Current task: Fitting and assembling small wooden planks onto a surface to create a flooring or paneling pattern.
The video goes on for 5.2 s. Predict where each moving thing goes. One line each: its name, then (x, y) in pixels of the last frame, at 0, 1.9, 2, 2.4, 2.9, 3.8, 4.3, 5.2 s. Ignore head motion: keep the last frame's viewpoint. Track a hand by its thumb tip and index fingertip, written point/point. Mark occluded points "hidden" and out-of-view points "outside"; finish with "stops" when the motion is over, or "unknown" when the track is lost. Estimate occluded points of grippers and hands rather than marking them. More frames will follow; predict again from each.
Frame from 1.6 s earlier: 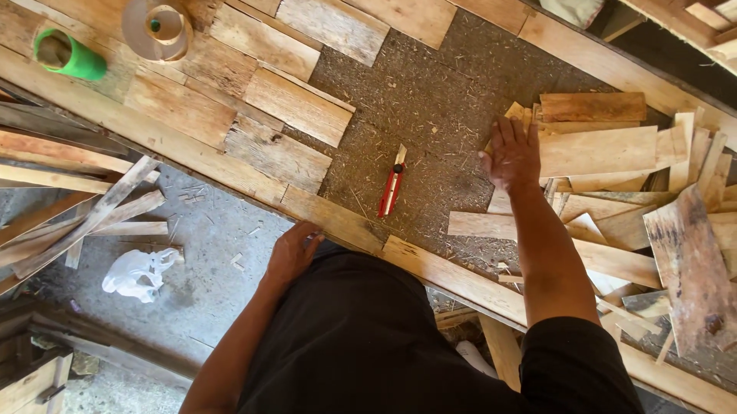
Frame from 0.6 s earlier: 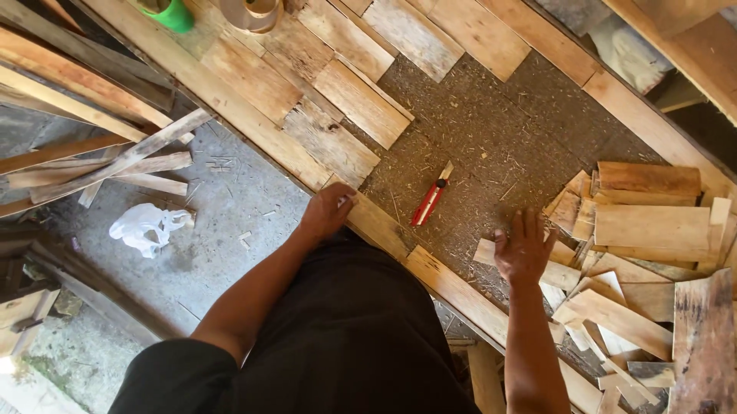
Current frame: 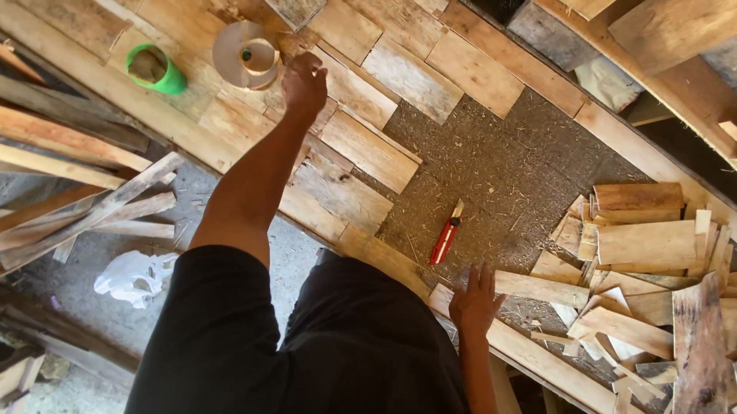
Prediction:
wide plank with dark knot and grey stain: (296, 9) outside (355, 10) (368, 58) (362, 53) (359, 47) (359, 38) (435, 207)
left hand: (322, 70)/(319, 65) (318, 28)/(314, 29) (355, 37)/(344, 34) (372, 87)/(360, 83) (367, 84)/(347, 72) (387, 99)/(338, 61) (370, 89)/(350, 68) (380, 183)/(411, 196)
right hand: (458, 287)/(475, 265) (450, 288)/(475, 266) (451, 289)/(476, 268) (452, 288)/(478, 268) (452, 289)/(478, 270) (450, 288)/(478, 269) (452, 288)/(477, 270) (487, 233)/(507, 217)

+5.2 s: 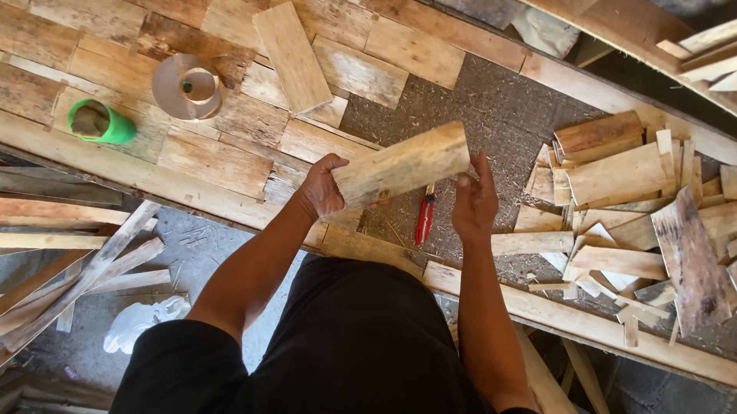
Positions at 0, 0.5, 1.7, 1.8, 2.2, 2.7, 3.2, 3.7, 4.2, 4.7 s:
wide plank with dark knot and grey stain: (401, 164) (436, 173) (469, 124) (481, 117) (507, 86) (505, 87) (504, 81) stops
left hand: (344, 158)/(380, 164) (367, 169)/(373, 149) (414, 121)/(417, 105) (423, 113)/(428, 98) (431, 94)/(448, 75) (423, 101)/(448, 80) (428, 105)/(450, 79) (419, 105)/(447, 79) (417, 104)/(444, 79) (422, 105)/(452, 79)
right hand: (462, 179)/(477, 158) (475, 189)/(482, 177) (488, 152)/(486, 151) (499, 143)/(497, 143) (521, 116)/(521, 119) (519, 113)/(519, 116) (520, 108)/(549, 114) (510, 109)/(544, 109) (504, 108)/(546, 111) (504, 108)/(547, 111)

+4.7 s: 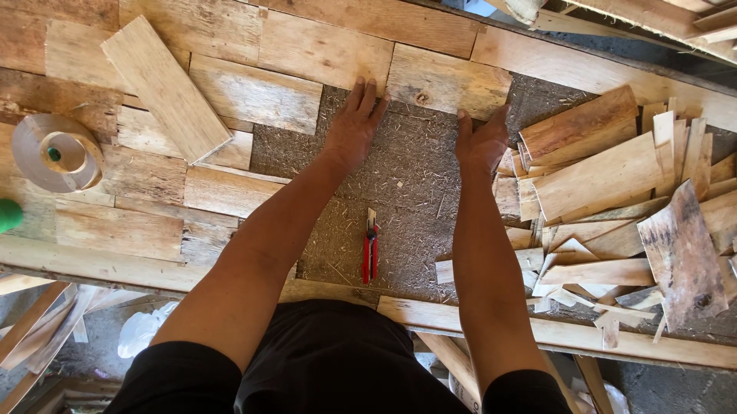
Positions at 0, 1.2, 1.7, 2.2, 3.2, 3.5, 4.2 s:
broad light wood sheet: (597, 178) (597, 178) (597, 178) (597, 178) (595, 136) (589, 127) (614, 136)
left hand: (361, 126)/(388, 92) (341, 235)/(349, 205) (328, 255)/(341, 228) (325, 255)/(338, 225) (339, 256)/(343, 222) stops
right hand: (459, 113)/(512, 107) (455, 122)/(513, 106) (416, 205)/(433, 186) (475, 246)/(483, 237) (521, 176)/(573, 153) (528, 177)/(579, 159) (518, 149)/(540, 108)

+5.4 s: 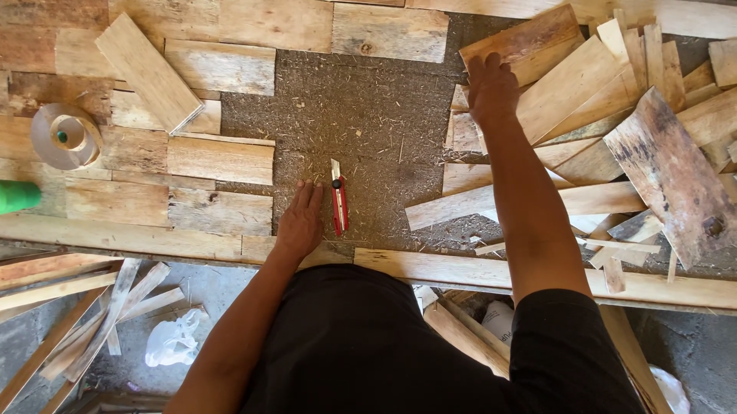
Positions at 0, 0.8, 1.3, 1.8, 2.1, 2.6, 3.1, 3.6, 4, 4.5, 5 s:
medium tan plank with grey smudges: hidden hidden hidden (472, 131) (427, 152) (424, 158) (363, 155) (336, 120) (355, 88) (345, 82) (346, 83)
short pale cream plank: hidden hidden hidden hidden hidden (422, 164) (406, 135) stops
reddish-brown plank: (518, 38) (512, 33) (498, 35) stops
long golden-brown plank: (541, 62) (541, 62) (487, 93) (464, 86) stops
left hand: (315, 219)/(319, 184) (317, 219)/(319, 185) (318, 218)/(321, 184) (318, 217)/(319, 183) (323, 215)/(319, 179) (324, 199)/(321, 183) (320, 163)/(314, 143) (289, 128)/(283, 106) (271, 117)/(272, 91) (278, 111)/(289, 91) (283, 111)/(292, 89)
right hand: (469, 90)/(478, 68) (461, 82)/(465, 70) (471, 105)/(474, 92) (534, 167)/(537, 141) (482, 175)/(482, 163) (484, 183)/(481, 173) (428, 173)/(428, 160) (399, 126)/(406, 116) (404, 97)/(413, 90) stops

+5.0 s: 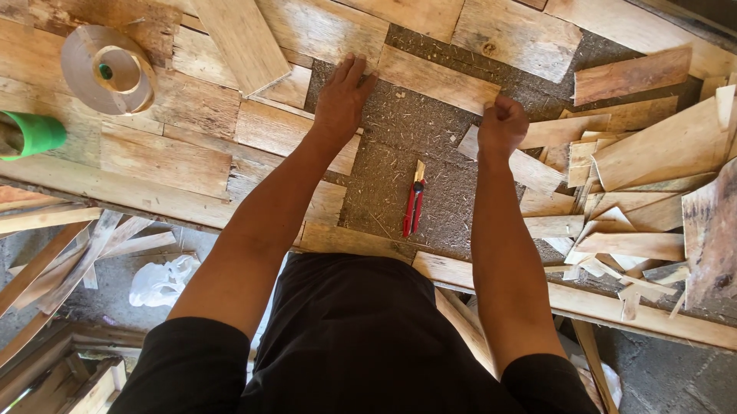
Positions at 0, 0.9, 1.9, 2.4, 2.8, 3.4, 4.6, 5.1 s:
short pale cream plank: (511, 161) (511, 161) (513, 157) (505, 167) (498, 174) (527, 183) stops
left hand: (357, 94)/(375, 71) (360, 94)/(376, 70) (355, 98)/(378, 62) (360, 93)/(381, 59) (370, 133)/(391, 99) (431, 191)/(434, 156) (443, 183)/(455, 142) (444, 184)/(456, 142)
right hand: (489, 102)/(497, 97) (492, 103)/(498, 99) (479, 144)/(494, 122) (485, 185)/(505, 152) (500, 185)/(505, 156) (510, 196)/(528, 178) (693, 140)/(695, 121) (682, 115)/(707, 107)

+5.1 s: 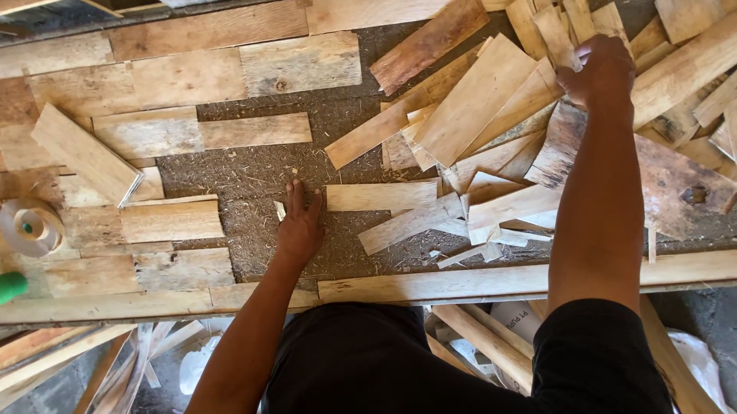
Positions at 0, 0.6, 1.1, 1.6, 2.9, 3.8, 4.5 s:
narrow yellowish wood strip: (557, 40) (607, 27) (434, 135) (316, 187) (288, 123) (282, 119) (281, 121)
left hand: (327, 230)/(319, 190) (325, 232)/(320, 190) (337, 215)/(325, 195) (268, 195)/(273, 200) (259, 169)/(249, 147) (265, 164)/(243, 135) (257, 166)/(240, 132)
right hand: (562, 71)/(584, 53) (663, 6)/(666, 12) (440, 140)/(447, 137) (335, 190)/(342, 184) (332, 125)/(344, 120) (342, 112)/(344, 115) (336, 114)/(342, 115)

